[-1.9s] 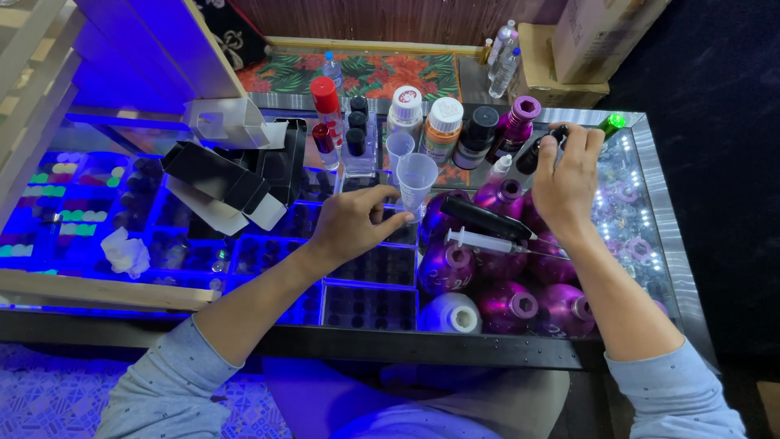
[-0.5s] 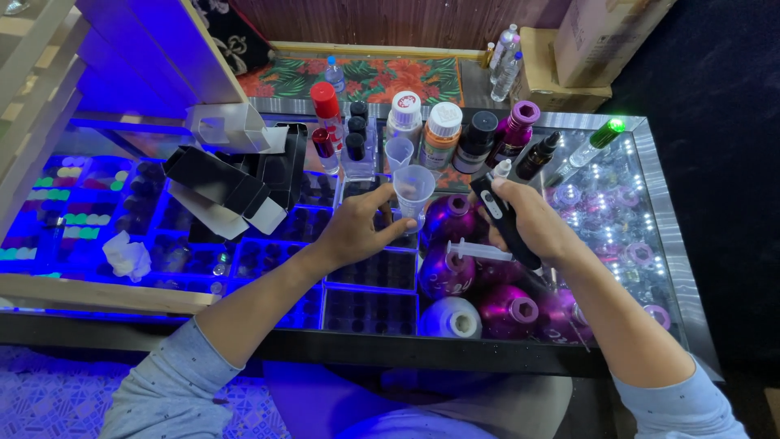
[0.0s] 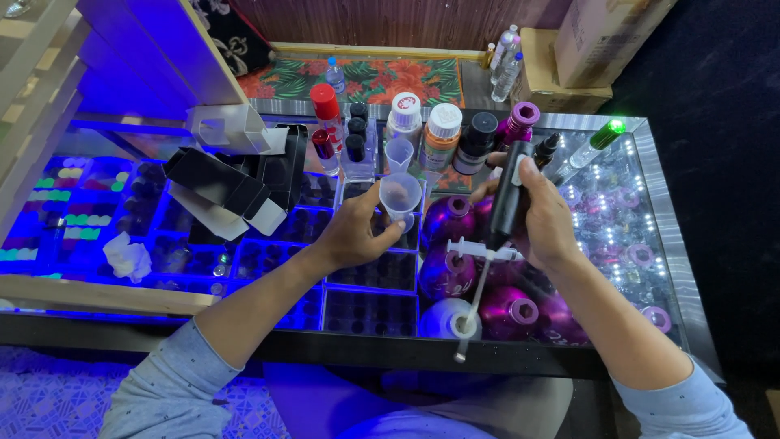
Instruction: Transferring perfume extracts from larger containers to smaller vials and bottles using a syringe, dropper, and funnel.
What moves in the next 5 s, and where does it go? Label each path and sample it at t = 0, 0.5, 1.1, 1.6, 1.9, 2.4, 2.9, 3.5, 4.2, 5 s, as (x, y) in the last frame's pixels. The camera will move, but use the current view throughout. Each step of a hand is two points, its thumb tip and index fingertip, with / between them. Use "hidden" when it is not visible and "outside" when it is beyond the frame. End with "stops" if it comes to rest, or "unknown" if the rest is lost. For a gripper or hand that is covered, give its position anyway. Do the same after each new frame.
clear plastic measuring cylinder: (400, 202) (408, 206) (419, 215) (417, 214) (419, 214) (419, 215) (420, 216) (420, 217) (412, 207) (404, 206)
black handheld electric mixer: (509, 195) (570, 170) (531, 181) (529, 180) (529, 179) (526, 180) (527, 180) (527, 181) (564, 171) (562, 176)
left hand: (405, 226)/(397, 208) (404, 226)/(403, 199) (411, 233)/(412, 205) (410, 233)/(412, 205) (411, 233)/(413, 205) (411, 234)/(413, 206) (411, 235)/(413, 208) (411, 236)/(412, 208) (406, 232)/(406, 200) (407, 229)/(398, 211)
right hand: (526, 160)/(490, 158) (623, 166)/(597, 145) (572, 172)/(550, 157) (569, 173)/(550, 157) (569, 173)/(550, 158) (565, 173)/(546, 156) (566, 173)/(547, 155) (564, 171)/(544, 155) (615, 170)/(588, 147) (607, 152)/(569, 141)

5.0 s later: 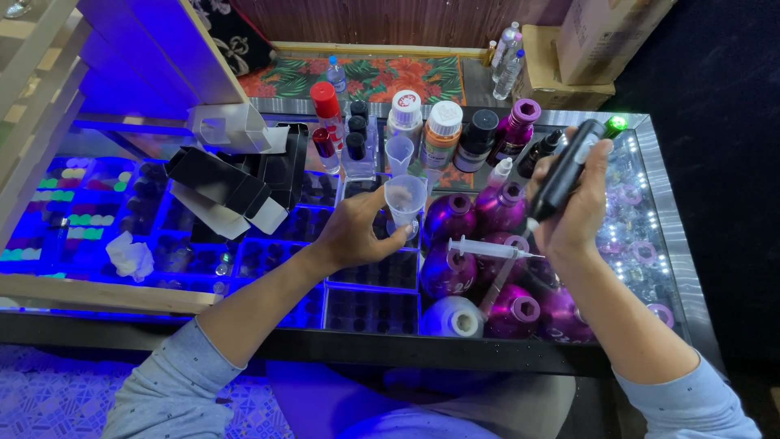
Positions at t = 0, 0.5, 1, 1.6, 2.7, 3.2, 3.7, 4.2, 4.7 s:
clear plastic measuring cylinder: (405, 204) (408, 203) (407, 202) (429, 191) stops
black handheld electric mixer: (563, 173) (477, 207) (477, 208) (474, 202) (518, 207) stops
small clear glass vial: (588, 151) (588, 151) (588, 151) (588, 151) (519, 183) (448, 248) (459, 248) stops
shiny green vial cap: (613, 127) (613, 127) (613, 127) (613, 127) (548, 153) (455, 230) (468, 227) stops
left hand: (408, 227)/(398, 209) (413, 228)/(394, 211) (404, 232)/(386, 224) (405, 226)/(387, 229) (498, 227)/(496, 177) (455, 260)/(450, 236) (473, 250)/(463, 246) (460, 254)/(468, 235) (458, 256)/(460, 246)
right hand: (609, 149)/(570, 137) (460, 210)/(458, 178) (462, 211)/(462, 187) (465, 217)/(469, 184) (515, 175)/(516, 154) (469, 246)/(457, 223) (467, 241)/(449, 204) (451, 250)/(459, 214) (453, 248)/(447, 215)

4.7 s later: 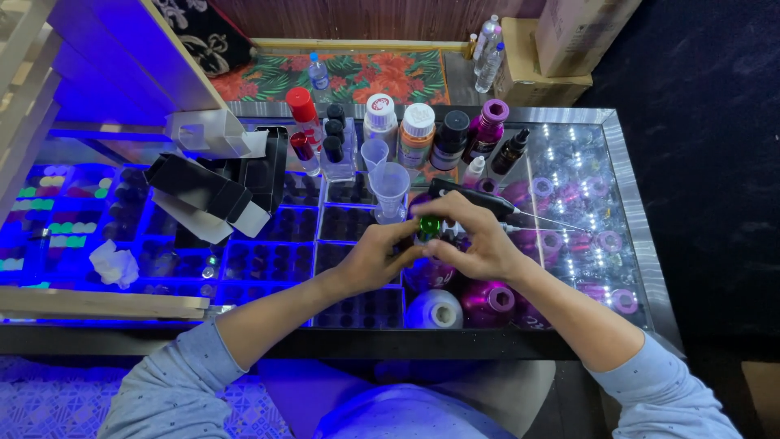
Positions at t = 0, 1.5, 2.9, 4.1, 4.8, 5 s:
small rollerball insert: hidden (433, 225) (430, 227) (433, 225) (454, 192) (449, 191)
left hand: (429, 250)/(431, 241) (435, 251)/(436, 218) (431, 255)/(436, 240) (429, 252)/(436, 229) (422, 251)/(424, 227) (427, 252)/(431, 232)
right hand: (422, 243)/(416, 212) (411, 238)/(419, 219) (416, 238)/(417, 216) (424, 237)/(423, 197) (448, 197)/(451, 177) (442, 197)/(445, 183)

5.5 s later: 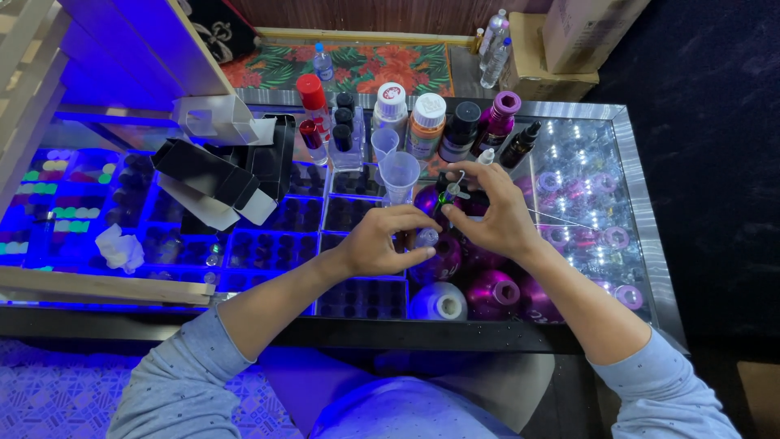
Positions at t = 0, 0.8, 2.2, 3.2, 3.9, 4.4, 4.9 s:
shiny green vial cap: (442, 204) (442, 204) (452, 175) stops
small rollerball insert: (452, 189) (453, 190) (464, 159) stops
small clear plastic funnel: hidden hidden hidden hidden (440, 217) (422, 221) (422, 222)
left hand: (433, 249)/(439, 228) (434, 252)/(439, 229) (422, 254)/(425, 225) (416, 254)/(415, 231) (420, 243)/(419, 226) (419, 245)/(418, 227) (391, 206)/(380, 190)
right hand: (446, 206)/(450, 165) (466, 210)/(470, 181) (460, 166)/(475, 124) (419, 189)/(424, 161) (441, 219)/(447, 219) (423, 231)/(424, 202) (422, 229)/(421, 218)

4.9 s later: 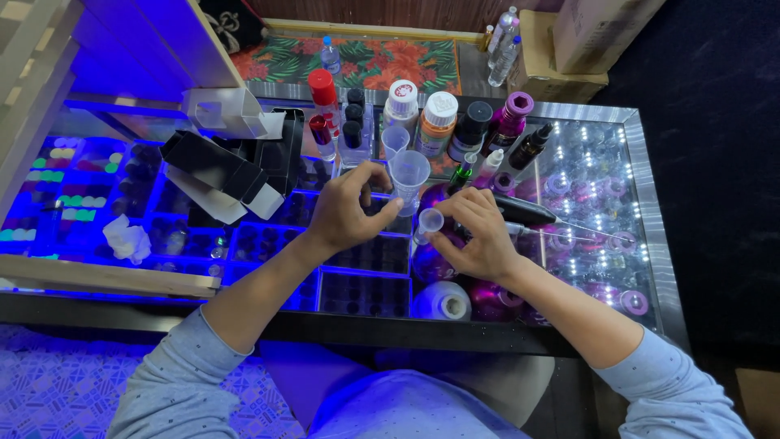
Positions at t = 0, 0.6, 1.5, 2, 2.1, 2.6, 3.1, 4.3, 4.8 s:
clear plastic measuring cylinder: (407, 179) (407, 187) (391, 189) stops
left hand: (399, 204)/(389, 188) (410, 208)/(406, 164) (397, 184)/(390, 177) (396, 182)/(392, 179) (396, 181)/(394, 180) stops

